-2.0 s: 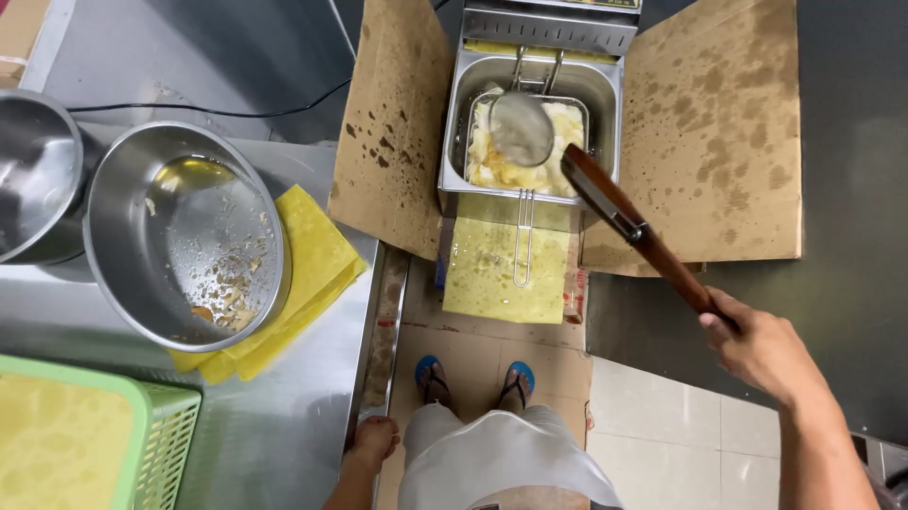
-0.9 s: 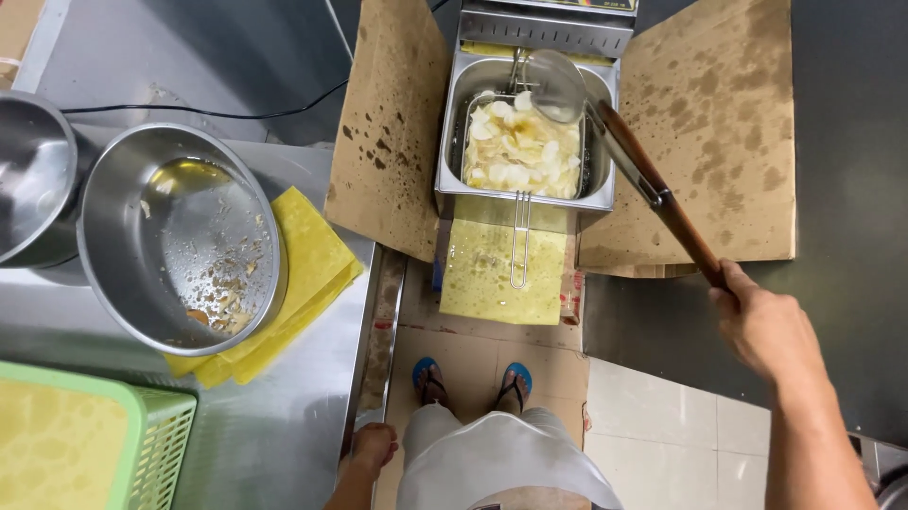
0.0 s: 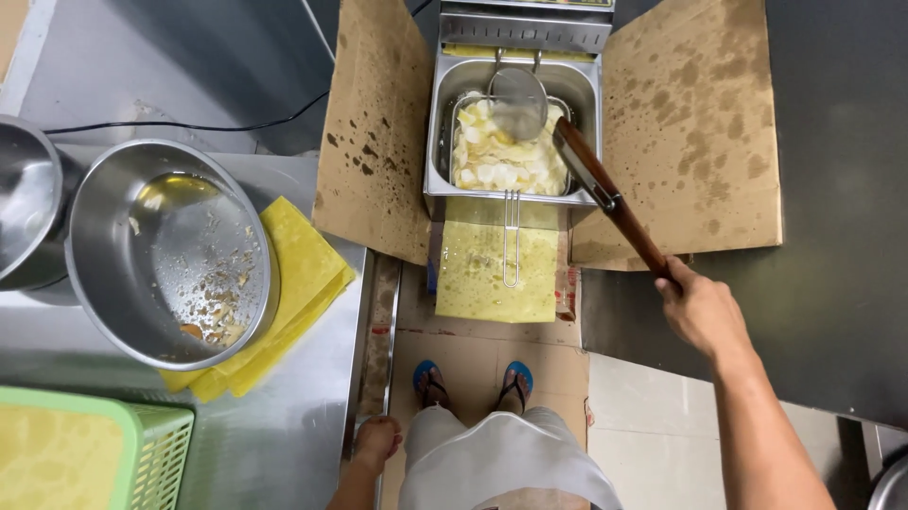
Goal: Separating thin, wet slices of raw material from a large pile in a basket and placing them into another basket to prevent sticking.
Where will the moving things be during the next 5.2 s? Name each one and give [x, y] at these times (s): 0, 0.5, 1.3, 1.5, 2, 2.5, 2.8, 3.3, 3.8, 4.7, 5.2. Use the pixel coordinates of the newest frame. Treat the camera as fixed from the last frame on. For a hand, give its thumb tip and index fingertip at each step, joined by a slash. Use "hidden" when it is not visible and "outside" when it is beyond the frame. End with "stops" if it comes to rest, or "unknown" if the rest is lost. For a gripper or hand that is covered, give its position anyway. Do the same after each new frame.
mesh skimmer with long wooden handle: [590, 171] [584, 190] [604, 206] [603, 210] [615, 196] [591, 204] [589, 215] [596, 204] [598, 214] [605, 214] [626, 201]
left hand: [392, 429]/[400, 425] [389, 438]/[395, 438] [392, 445]/[398, 440] stops
right hand: [664, 281]/[666, 257] [660, 302]/[659, 275] [691, 323]/[694, 294] [700, 335]/[700, 302] [710, 331]/[715, 297] [679, 327]/[682, 294] [686, 331]/[685, 300] [696, 312]/[693, 280] [703, 331]/[702, 298] [694, 333]/[696, 301] [727, 338]/[730, 303]

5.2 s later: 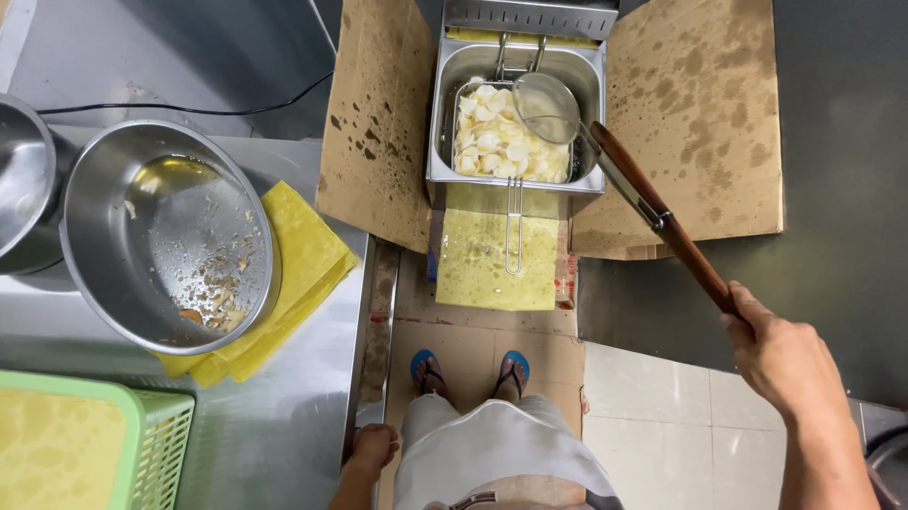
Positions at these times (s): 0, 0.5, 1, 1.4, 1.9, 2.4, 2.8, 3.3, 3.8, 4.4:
mesh skimmer with long wooden handle: [633, 184] [619, 190] [622, 197] [623, 194] [620, 198] [573, 205] [570, 209] [629, 172] [554, 140] [97, 244]
left hand: [391, 435]/[396, 429] [389, 437]/[396, 430] [395, 444]/[394, 427] [393, 393]/[398, 396] [346, 370]/[352, 364] [313, 381]/[320, 378] [338, 376]/[343, 377] [390, 377]/[391, 369] [381, 386]/[385, 383] [285, 419]/[291, 406]
right hand: [731, 320]/[733, 286] [707, 309]/[710, 277] [717, 329]/[723, 295] [688, 348]/[696, 313] [653, 357]/[657, 337] [635, 341]/[643, 311] [651, 335]/[648, 309] [700, 332]/[708, 298] [629, 294]/[622, 270] [285, 303]/[259, 273]

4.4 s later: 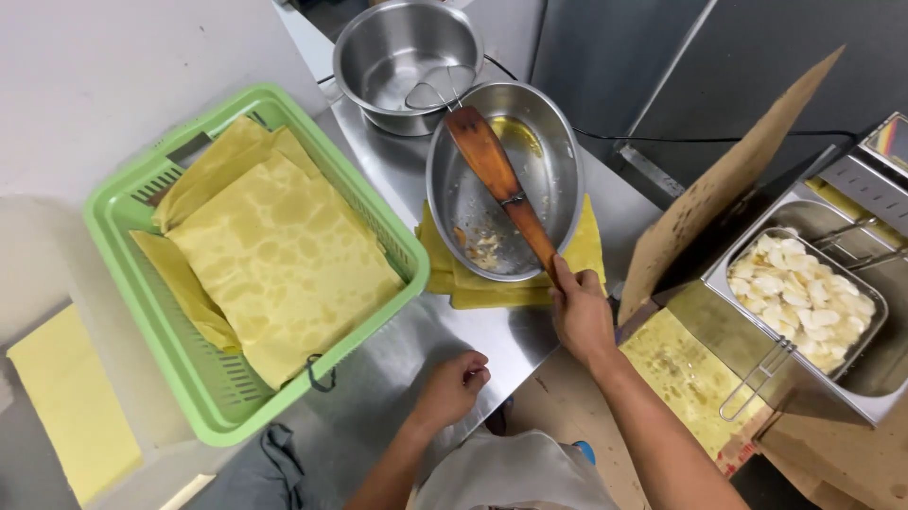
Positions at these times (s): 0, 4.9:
left hand: [485, 372]/[487, 365] outside

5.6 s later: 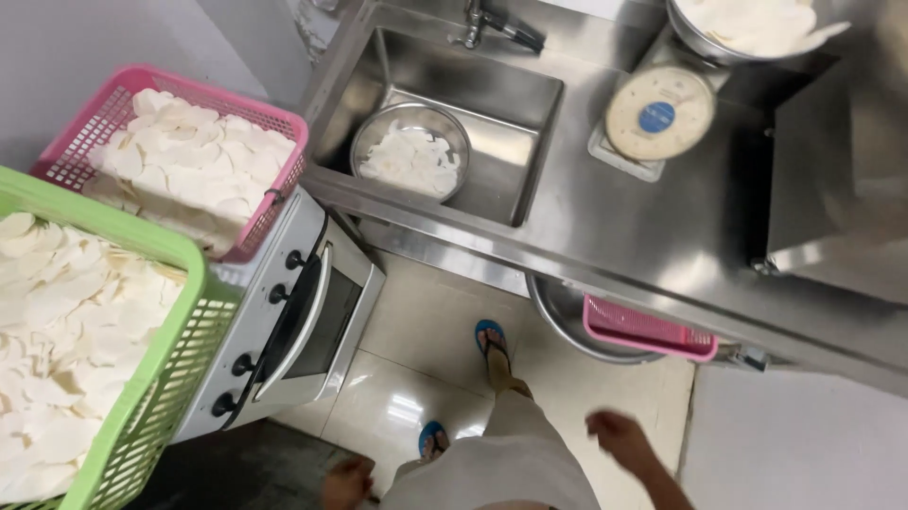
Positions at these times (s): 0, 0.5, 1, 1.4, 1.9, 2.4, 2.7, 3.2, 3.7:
kitchen dial scale: [658, 113] [658, 122] [621, 138] [621, 117] stops
steel bowl of broken white slices: [410, 154] [410, 154] [410, 154] [410, 154] [410, 154] [410, 154] [412, 147] [479, 136] [548, 212]
right hand: [598, 424]/[588, 424] [688, 113]/[706, 88] [663, 133]/[664, 124] [660, 107]/[662, 94] [542, 203]/[543, 198] [460, 195]/[461, 198] [443, 179]/[446, 177] [538, 176]/[537, 175] [607, 239]/[604, 248]

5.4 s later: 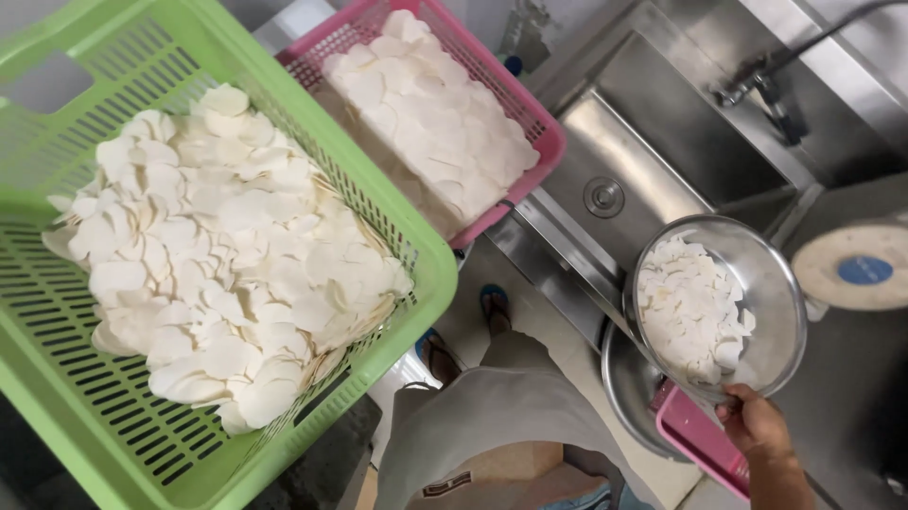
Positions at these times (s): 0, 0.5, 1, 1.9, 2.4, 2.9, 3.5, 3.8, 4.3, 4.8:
steel bowl of broken white slices: [717, 307] [640, 172] [586, 179] stops
handful of thin white slices: hidden hidden hidden hidden hidden hidden hidden [240, 188] [216, 181] [234, 226]
right hand: [725, 385]/[728, 386] [657, 227]/[658, 232] [600, 227]/[600, 232] [597, 149]/[588, 160] [347, 249]/[327, 223] [334, 232]/[299, 216] [333, 238]/[302, 224] [327, 237]/[299, 222] [323, 224]/[288, 202] [267, 215]/[257, 196]

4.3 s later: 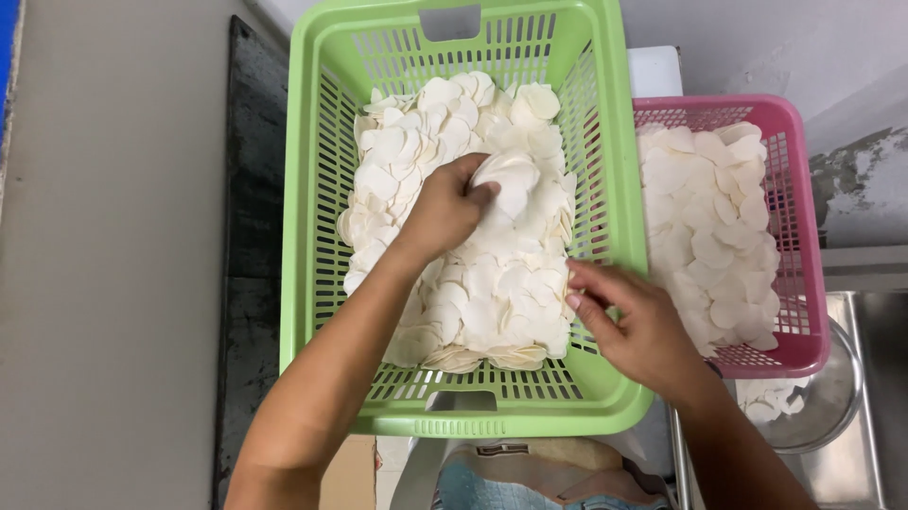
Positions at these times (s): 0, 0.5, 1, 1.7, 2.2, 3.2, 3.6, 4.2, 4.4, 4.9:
handful of thin white slices: [506, 183] [506, 243] [495, 248] [511, 255] [516, 272] [528, 258] [522, 254] [499, 251] stops
thin round white slice: hidden [547, 237] [552, 256] hidden hidden hidden hidden hidden hidden hidden
small white slice fragment: hidden hidden hidden hidden hidden hidden hidden [568, 285] [601, 283] [891, 390]
left hand: [490, 185]/[501, 164] [498, 247]/[494, 214] [504, 261]/[497, 218] [506, 269]/[512, 233] [518, 288]/[522, 244] [527, 289]/[527, 244] [513, 259]/[513, 243] [512, 259]/[501, 233] [510, 259]/[498, 234] [508, 267]/[502, 246]
right hand: [577, 299]/[567, 262] [537, 253]/[537, 228] [543, 252]/[548, 234] [643, 232]/[660, 206] [576, 252]/[583, 229] [576, 281]/[575, 274] [569, 280]/[578, 255] [573, 278]/[570, 261] [608, 266]/[601, 259] [902, 392]/[907, 383]

